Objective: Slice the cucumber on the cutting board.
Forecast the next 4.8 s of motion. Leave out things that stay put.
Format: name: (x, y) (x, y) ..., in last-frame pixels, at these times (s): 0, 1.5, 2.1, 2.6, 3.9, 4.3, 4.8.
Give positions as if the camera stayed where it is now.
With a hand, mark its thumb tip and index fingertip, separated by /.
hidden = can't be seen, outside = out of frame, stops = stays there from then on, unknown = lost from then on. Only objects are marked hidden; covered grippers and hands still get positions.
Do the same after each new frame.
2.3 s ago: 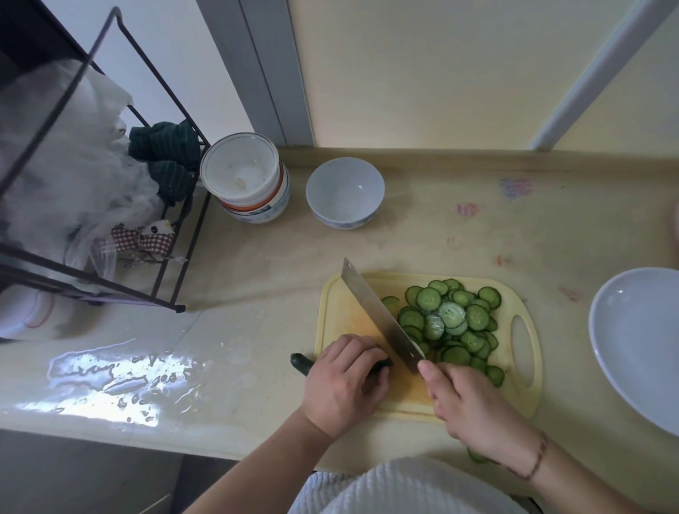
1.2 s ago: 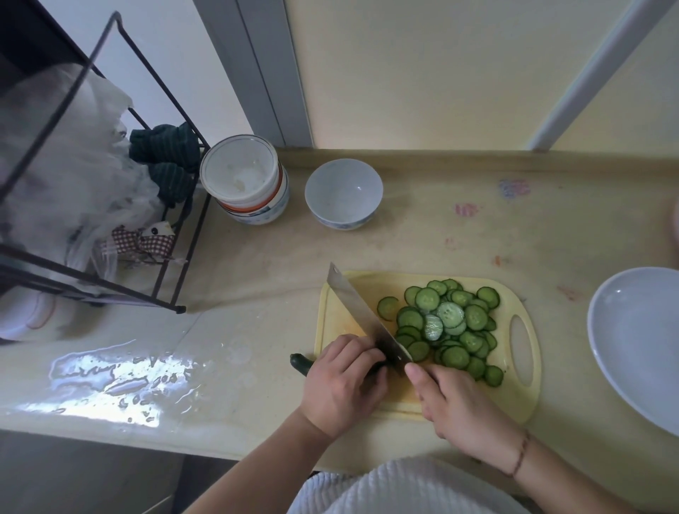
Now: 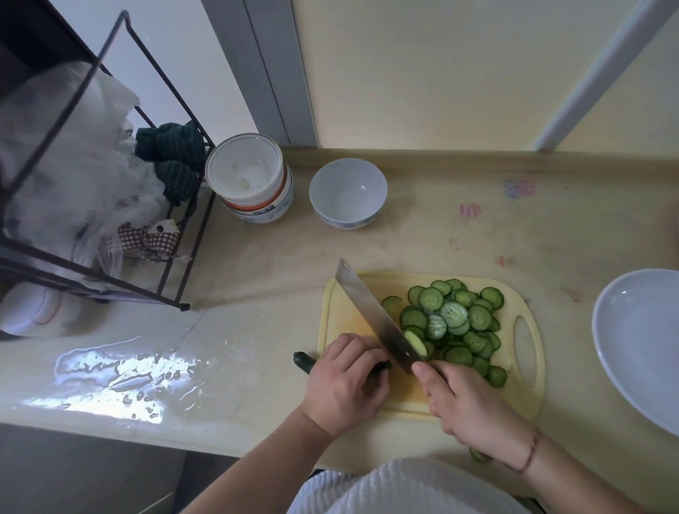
kitchen cleaver with brown handle: (384, 324) (381, 323) (408, 320) (418, 323) (430, 339) (425, 356) (476, 415)
left hand: (384, 365)/(382, 357) (384, 364)/(378, 358) (432, 391)/(423, 370) (458, 354)/(450, 343) (430, 339)/(424, 317) (418, 322)/(416, 318) (369, 276)/(370, 268)
right hand: (416, 360)/(430, 395) (410, 362)/(421, 395) (446, 382)/(473, 383) (457, 371)/(482, 372) (466, 379)/(483, 377) (467, 406)/(488, 404) (531, 465)/(566, 469)

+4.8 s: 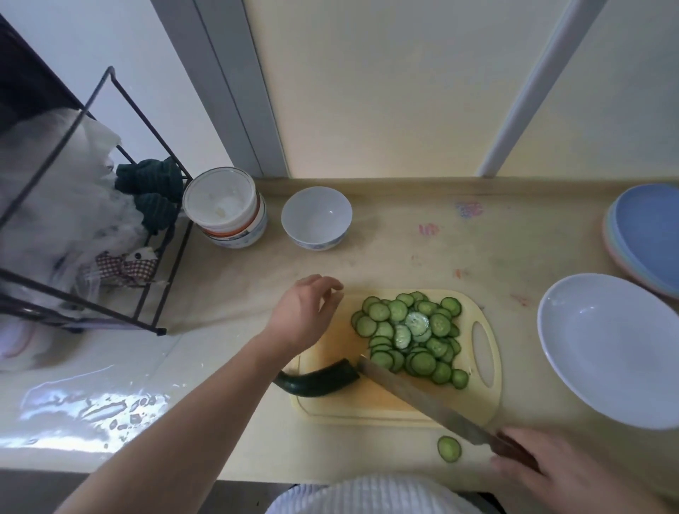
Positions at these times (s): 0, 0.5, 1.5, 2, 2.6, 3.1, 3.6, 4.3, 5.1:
kitchen cleaver with brown handle: (437, 412) (447, 384) (396, 364) (388, 345) (378, 349) (361, 360) (349, 353) (348, 348) (333, 342)
left hand: (337, 291)/(339, 285) (338, 399)/(341, 359) (346, 396)/(348, 363) (335, 391)/(333, 356) (346, 383)/(345, 363) (347, 374)/(347, 365) stops
right hand: (484, 452)/(516, 454) (503, 393)/(528, 393) (451, 384)/(476, 410) (437, 372)/(450, 404) (417, 383)/(438, 410) (427, 404)/(420, 416) (399, 383)/(408, 410) (400, 379)/(410, 411) (374, 373)/(385, 399)

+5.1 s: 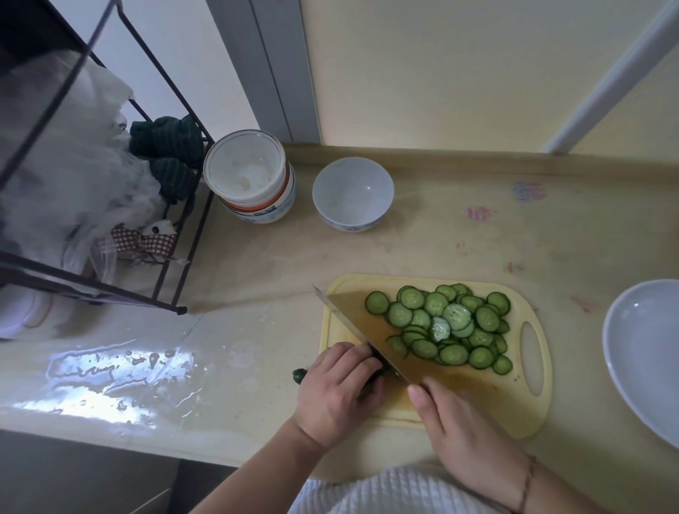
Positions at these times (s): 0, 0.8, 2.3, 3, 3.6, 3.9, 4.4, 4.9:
kitchen cleaver with brown handle: (369, 343) (379, 351) (361, 336) (372, 348) (381, 329) (368, 345) (368, 345) (385, 324)
right hand: (418, 387)/(425, 411) (441, 406)/(446, 432) (408, 379)/(416, 404) (430, 403)/(438, 427) (429, 370)/(427, 397) (421, 398)/(431, 424) (419, 400)/(428, 428) (432, 364)/(426, 392)

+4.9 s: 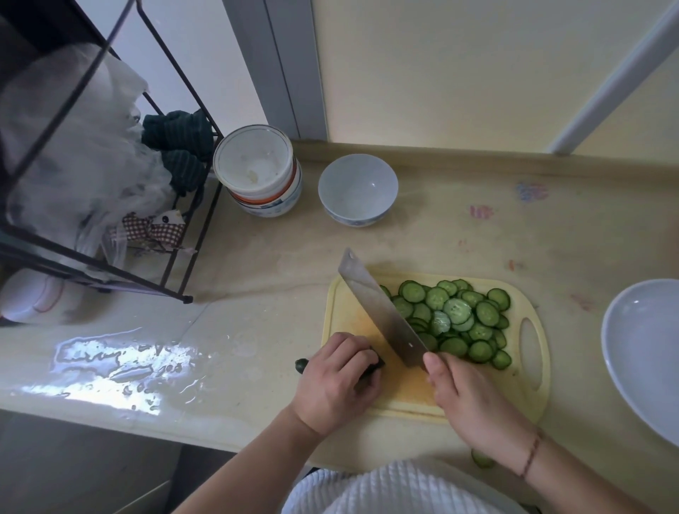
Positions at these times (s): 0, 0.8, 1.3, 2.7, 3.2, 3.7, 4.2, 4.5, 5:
kitchen cleaver with brown handle: (387, 315) (372, 326) (380, 313) (374, 327) (364, 321) (374, 314) (363, 319) (356, 313) (380, 300)
right hand: (432, 353)/(426, 382) (420, 372)/(427, 402) (424, 351)/(430, 385) (422, 378)/(428, 407) (406, 364)/(409, 392) (420, 357)/(422, 388) (405, 368)/(410, 393) (397, 355)/(398, 376) (429, 353)/(427, 357)

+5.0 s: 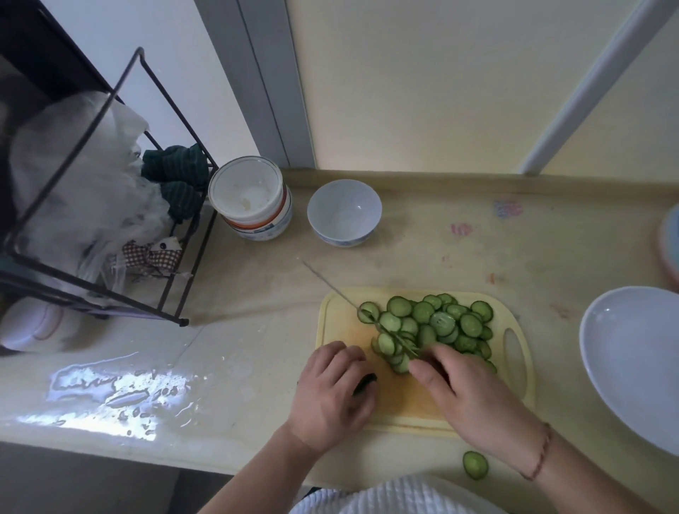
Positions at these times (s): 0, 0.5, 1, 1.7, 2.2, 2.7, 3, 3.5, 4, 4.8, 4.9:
kitchen cleaver with brown handle: (366, 315) (384, 322) (396, 342) (399, 341) (367, 346) (379, 339) (366, 349) (356, 342) (362, 340) stops
left hand: (372, 379)/(369, 370) (426, 377)/(428, 360) (432, 346)/(433, 343) (370, 312)/(400, 314) (371, 381)/(369, 368) stops
right hand: (412, 362)/(413, 368) (429, 369)/(436, 358) (445, 386)/(450, 365) (457, 396)/(444, 398) (405, 382)/(425, 421) (419, 377)/(430, 414) (415, 394)/(433, 431) (397, 382)/(406, 412) (408, 387)/(424, 419) (406, 370)/(410, 400) (404, 377)/(409, 405)

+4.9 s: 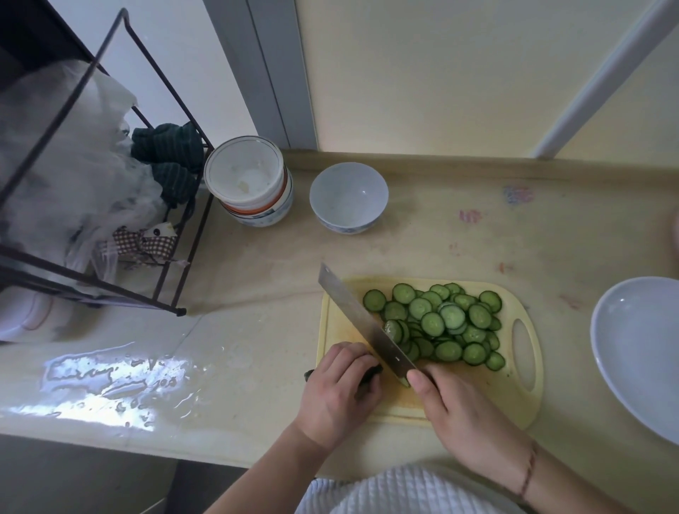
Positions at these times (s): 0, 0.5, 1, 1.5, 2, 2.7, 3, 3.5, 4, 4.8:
kitchen cleaver with brown handle: (371, 330) (363, 332) (368, 323) (359, 330) (366, 327) (351, 328) (368, 328) (362, 334) (373, 319) (354, 328)
left hand: (374, 369)/(374, 360) (375, 367)/(374, 361) (372, 370)/(372, 361) (371, 369)/(372, 362) (372, 370)/(371, 362) (375, 368)/(371, 362) (370, 370)/(369, 364) (368, 370)/(368, 365) (370, 368)/(368, 366) (399, 353)/(397, 352)
right hand: (414, 372)/(417, 399) (408, 378)/(419, 409) (409, 362)/(413, 393) (403, 377)/(409, 406) (407, 364)/(415, 393) (389, 371)/(398, 397) (408, 366)/(407, 389) (403, 381)/(409, 411) (412, 353)/(414, 383) (405, 372)/(415, 360)

